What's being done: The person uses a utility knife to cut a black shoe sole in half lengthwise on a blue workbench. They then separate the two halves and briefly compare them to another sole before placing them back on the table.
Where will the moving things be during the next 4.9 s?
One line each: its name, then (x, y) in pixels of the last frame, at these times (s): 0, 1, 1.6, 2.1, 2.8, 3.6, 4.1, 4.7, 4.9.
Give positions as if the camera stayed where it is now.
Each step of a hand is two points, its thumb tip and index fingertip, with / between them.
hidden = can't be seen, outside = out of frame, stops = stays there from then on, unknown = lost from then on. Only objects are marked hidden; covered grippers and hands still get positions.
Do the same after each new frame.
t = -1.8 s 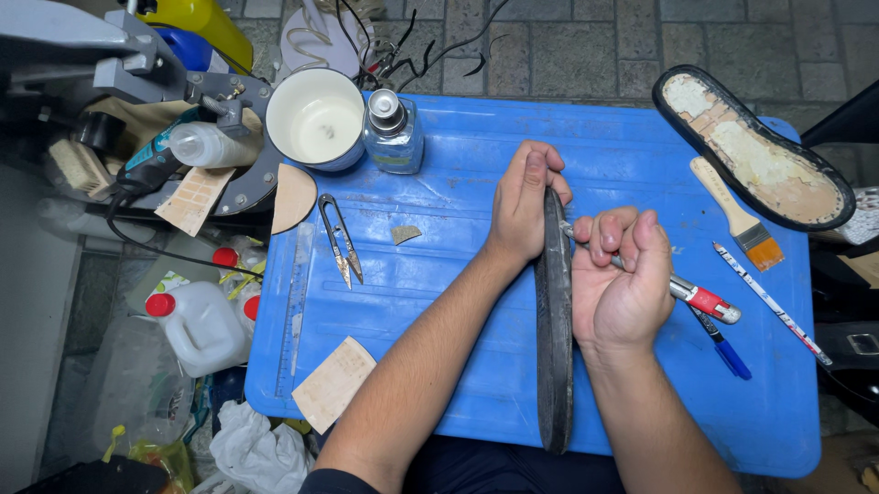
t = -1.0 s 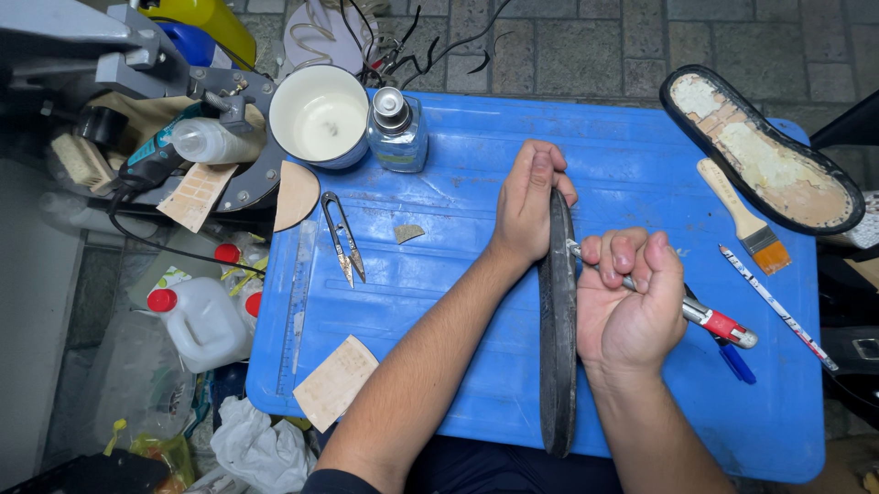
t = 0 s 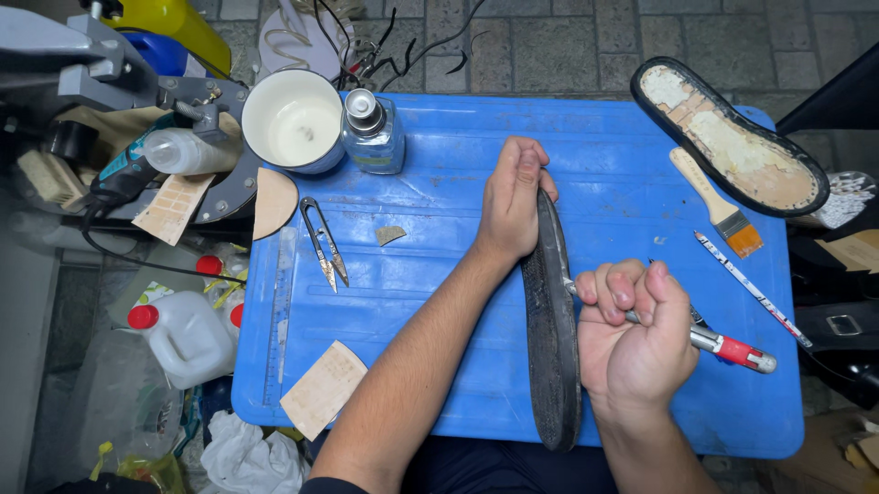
grey and red utility knife: (670, 327) (645, 235) (635, 243) (643, 278) (657, 306) (685, 394) (739, 378) (635, 241) (630, 241)
black rubber shoe sole with grid pattern: (552, 318) (545, 306) stops
left hand: (528, 151)/(544, 161) (503, 144)/(535, 149) (507, 142)/(536, 153) (510, 139)/(532, 150) (510, 143)/(529, 154) (511, 142)/(529, 153) (514, 145)/(538, 153) (495, 146)/(535, 151) (494, 147)/(536, 151)
right hand: (667, 267)/(655, 316) (667, 176)/(635, 225) (645, 184)/(623, 231) (640, 220)/(629, 269) (642, 250)/(638, 300) (665, 334)/(651, 381) (770, 319)/(713, 377) (659, 184)/(627, 231) (649, 183)/(620, 228)

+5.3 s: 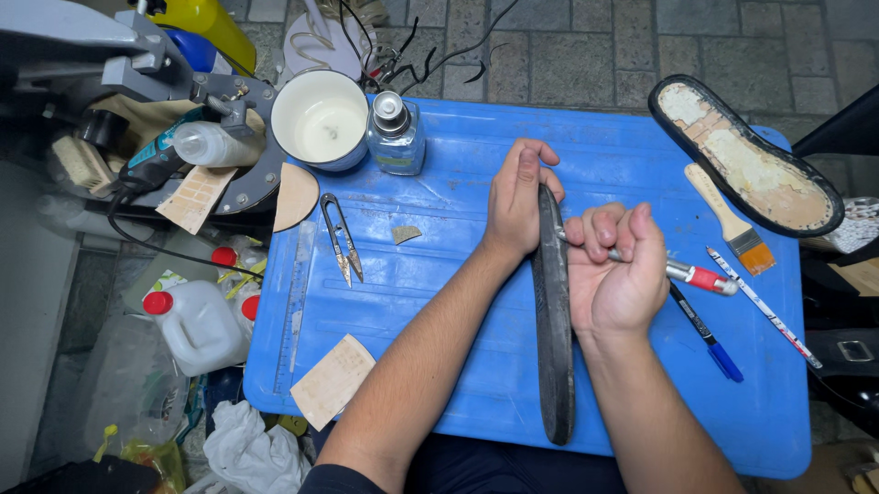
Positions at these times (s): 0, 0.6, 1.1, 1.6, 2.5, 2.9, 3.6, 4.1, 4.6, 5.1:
grey and red utility knife: (648, 262) (669, 335) (702, 439) (615, 263) (665, 257) (665, 262) (613, 237) (625, 244) stops
black rubber shoe sole with grid pattern: (552, 313) (552, 314) (563, 313) (537, 307) (582, 288) (577, 289) (535, 284) (574, 324) (567, 349) (556, 343)
left hand: (525, 151)/(551, 162) (529, 154)/(548, 165) (534, 152)/(551, 163) (499, 146)/(534, 158) (558, 240)/(574, 255) (551, 235)/(567, 252) (519, 235)/(525, 245) (569, 258)/(576, 267) (553, 270)/(564, 264) (565, 276)/(572, 272)
right hand: (651, 206)/(632, 253) (650, 272)/(641, 321) (716, 393)/(684, 444) (577, 251)/(570, 230) (663, 229)/(626, 210) (654, 235)/(621, 216) (607, 241)/(609, 206) (644, 246)/(633, 223) (618, 216)/(596, 235) (624, 209)/(597, 229)

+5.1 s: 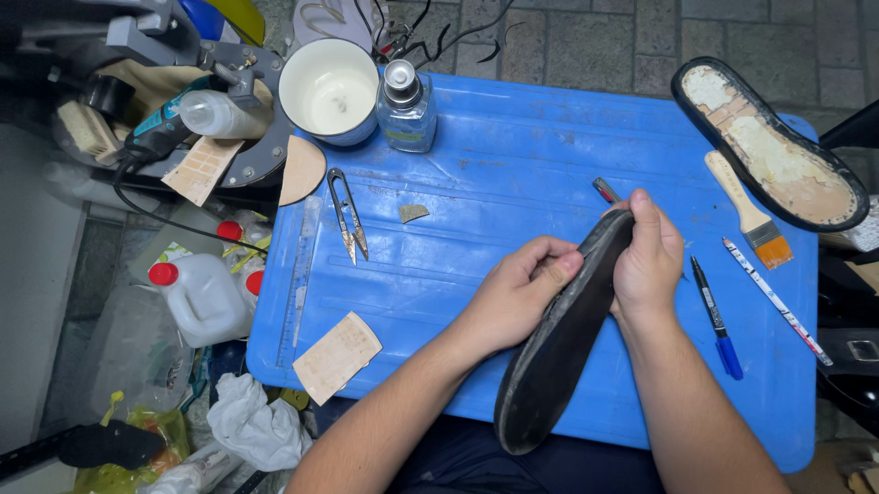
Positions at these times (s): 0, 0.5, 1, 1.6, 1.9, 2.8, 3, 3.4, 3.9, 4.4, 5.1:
black rubber shoe sole with grid pattern: (563, 329) (529, 274) (523, 288) (521, 286) (526, 277) (519, 286) (531, 293) (540, 317) (537, 324) (548, 329) (550, 337)
left hand: (578, 261)/(584, 258) (576, 260)/(564, 204) (564, 279)/(560, 216) (551, 278)/(564, 221) (565, 275)/(565, 209) (518, 275)/(560, 214) (548, 273)/(548, 206) (585, 259)/(585, 170) (528, 265)/(580, 183) (567, 246)/(570, 190) (573, 227)/(552, 223)
right hand: (643, 194)/(612, 214) (587, 236)/(614, 170) (570, 252)/(596, 178) (572, 268)/(593, 176) (575, 250)/(604, 173) (565, 272)/(595, 169) (565, 265)/(594, 172) (566, 277)/(582, 189) (575, 299)/(569, 202) (566, 292)/(570, 197) (568, 262)/(561, 204)

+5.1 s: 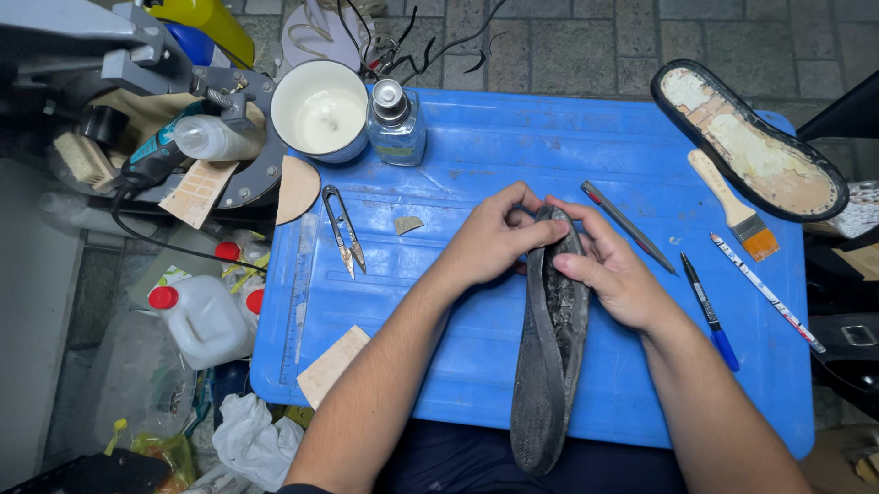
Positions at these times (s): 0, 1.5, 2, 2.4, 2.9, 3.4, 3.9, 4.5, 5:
black rubber shoe sole with grid pattern: (547, 336) (567, 293) (562, 263) (552, 252) (543, 248) (583, 259) (583, 276) (580, 277) (588, 260)
black dimpled sole layer: hidden (595, 296) (632, 278) (639, 302) (642, 323) (628, 284) (598, 286) (587, 295) (594, 262)
left hand: (562, 228)/(542, 225) (597, 241)/(604, 219) (565, 224)/(590, 243) (553, 209)/(581, 229) (537, 202)/(567, 218) (576, 262)/(571, 280) (559, 242)/(552, 269) (554, 246)/(534, 271) (550, 251)/(507, 203)
right hand: (560, 262)/(550, 207) (620, 218)/(637, 200) (671, 243)/(716, 215) (684, 290)/(733, 268) (683, 330)/(746, 314) (696, 243)/(743, 238) (543, 307)/(573, 252) (534, 306)/(568, 274) (555, 237)/(594, 215)

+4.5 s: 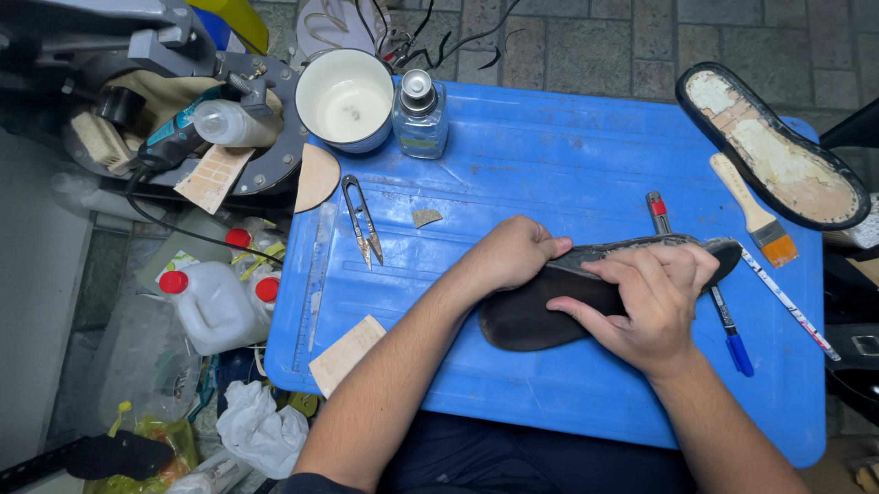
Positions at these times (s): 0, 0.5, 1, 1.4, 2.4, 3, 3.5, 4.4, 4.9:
black rubber shoe sole with grid pattern: (597, 274) (609, 257) (556, 272) (563, 297) (561, 279) (553, 281) (534, 294) (551, 343) (547, 338)
black dimpled sole layer: (607, 292) (616, 260) (583, 274) (597, 298) (589, 286) (628, 288) (682, 294) (607, 346) (622, 338)
left hand: (571, 242)/(548, 267) (572, 246)/(528, 196) (567, 228)/(539, 162) (561, 248)/(558, 199) (572, 284)/(568, 218) (559, 286)/(570, 215) (540, 297)/(563, 262) (557, 261)/(571, 192) (537, 253)/(560, 200)
right hand: (552, 300)/(589, 271) (577, 233)/(618, 212) (559, 283)/(573, 208) (571, 315)/(579, 236) (564, 291)/(593, 230) (608, 299)/(591, 244) (709, 289)/(635, 291) (554, 341)/(578, 244) (564, 287)/(558, 229)

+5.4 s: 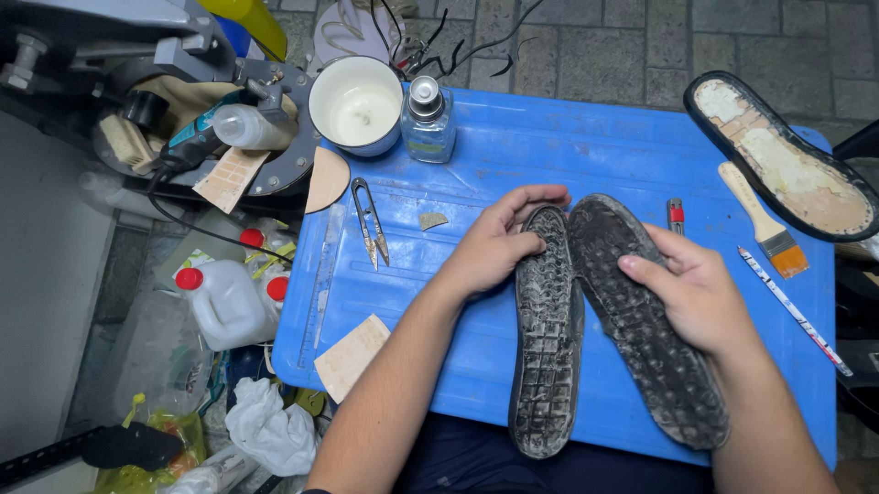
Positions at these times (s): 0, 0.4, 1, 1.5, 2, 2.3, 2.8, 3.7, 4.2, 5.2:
black rubber shoe sole with grid pattern: (547, 332) (543, 331) (529, 333) (531, 324) (540, 307) (539, 300) (537, 259) (525, 276) (503, 248) (506, 243)
black dimpled sole layer: (646, 321) (640, 330) (644, 329) (653, 325) (642, 311) (638, 310) (638, 288) (697, 319) (685, 291) (609, 303)
left hand: (544, 241)/(571, 191) (562, 250)/(574, 210) (548, 249)/(565, 211) (539, 232)/(554, 190) (532, 220)/(537, 178) (533, 215)/(535, 174) (550, 245)/(575, 225) (530, 269)/(554, 234) (504, 216)/(484, 150) (598, 255)/(608, 237)
right hand: (619, 262)/(607, 225) (619, 267)/(610, 234) (642, 258)/(624, 234) (671, 249)/(651, 224) (681, 244)/(666, 215) (678, 243)/(665, 219) (675, 246)/(673, 216) (701, 274)/(675, 224) (708, 262)/(708, 205) (687, 234)/(656, 213)

